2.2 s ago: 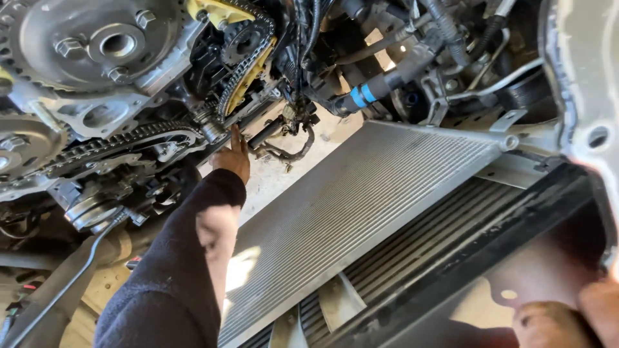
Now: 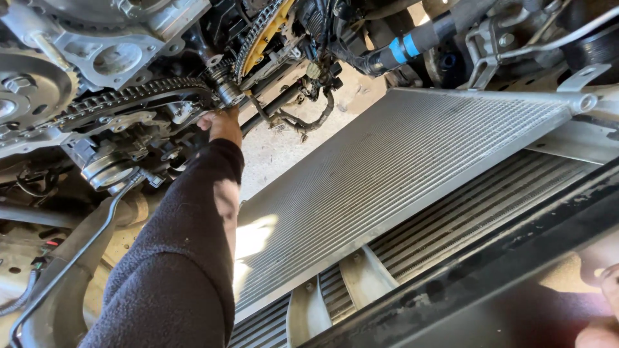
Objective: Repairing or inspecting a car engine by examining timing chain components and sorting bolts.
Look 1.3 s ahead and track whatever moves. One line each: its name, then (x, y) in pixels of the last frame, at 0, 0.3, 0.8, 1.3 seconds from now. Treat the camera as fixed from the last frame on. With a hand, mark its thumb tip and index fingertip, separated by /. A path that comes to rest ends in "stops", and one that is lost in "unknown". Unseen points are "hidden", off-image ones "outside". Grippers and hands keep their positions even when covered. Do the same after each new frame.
left hand: (230, 136)/(221, 122) (234, 135)/(224, 117) (227, 145)/(219, 134) (204, 147)/(215, 136)

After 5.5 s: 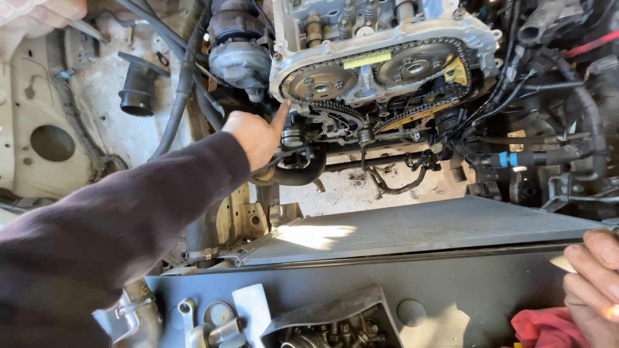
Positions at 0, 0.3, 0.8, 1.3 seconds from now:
handful of dark metal bolts: hidden outside outside (586, 246)
left hand: (273, 135)/(283, 98) (264, 113)/(275, 73) (364, 92)/(392, 44) (405, 65)/(440, 32)
right hand: outside outside outside outside/(581, 224)

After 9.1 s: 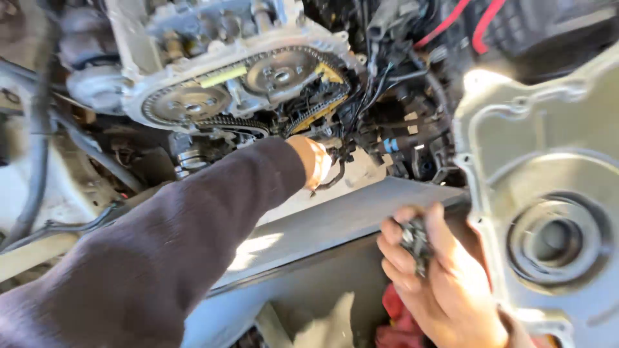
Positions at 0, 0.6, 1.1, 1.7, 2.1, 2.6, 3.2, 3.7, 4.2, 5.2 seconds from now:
handful of dark metal bolts: (416, 242) outside outside outside outside outside outside outside outside outside
left hand: (317, 168)/(313, 168) outside outside outside outside outside outside outside outside outside
right hand: (434, 206)/(398, 212) (393, 341)/(350, 328) outside/(345, 347) outside outside outside outside outside/(354, 334) outside/(359, 335) outside

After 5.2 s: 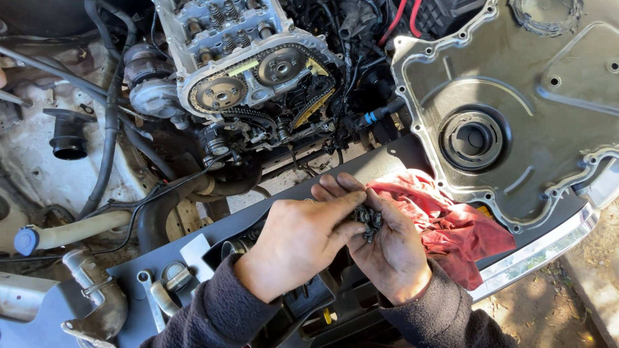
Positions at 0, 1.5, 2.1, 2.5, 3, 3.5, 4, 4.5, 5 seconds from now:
left hand: (355, 227)/(358, 199) (356, 226)/(361, 211) (348, 217)/(360, 193) (342, 202)/(346, 197) (374, 223)/(368, 215) (379, 226)/(375, 217) (353, 220)/(362, 201) (326, 188)/(331, 187) (374, 233)/(367, 223)
right hand: (373, 193)/(339, 180) (376, 190)/(348, 180) (374, 193)/(339, 180) (377, 194)/(347, 191) (375, 186)/(336, 179) (391, 182)/(336, 180) (391, 183)/(348, 175) (390, 184)/(352, 174) (384, 187)/(350, 175)

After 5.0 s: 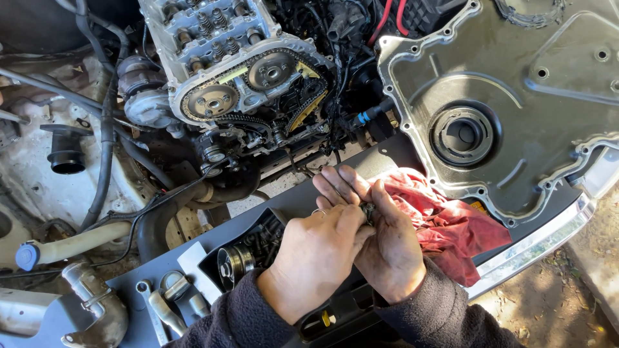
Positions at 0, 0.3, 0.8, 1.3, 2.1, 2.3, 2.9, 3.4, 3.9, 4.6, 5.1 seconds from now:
handful of dark metal bolts: (368, 214) (362, 221) (370, 215) (367, 217) (366, 217) (367, 217) (361, 214) (360, 231) (365, 241) (372, 256) (361, 244)
left hand: (366, 232)/(358, 222) (322, 190)/(327, 196) (359, 226)/(361, 209) (322, 192)/(338, 201) (349, 250)/(362, 228) (351, 253)/(362, 234) (359, 244)/(371, 221) (348, 219)/(359, 200) (384, 230)/(385, 213) (402, 262)/(389, 218) (353, 222)/(360, 203)
right hand: (374, 186)/(340, 175) (379, 184)/(341, 176) (388, 184)/(350, 167) (389, 184)/(348, 169) (387, 187)/(343, 171) (386, 188)/(343, 172) (381, 192)/(335, 176) (395, 190)/(333, 186) (375, 189)/(320, 177) (372, 217)/(328, 192) (366, 198)/(331, 186)

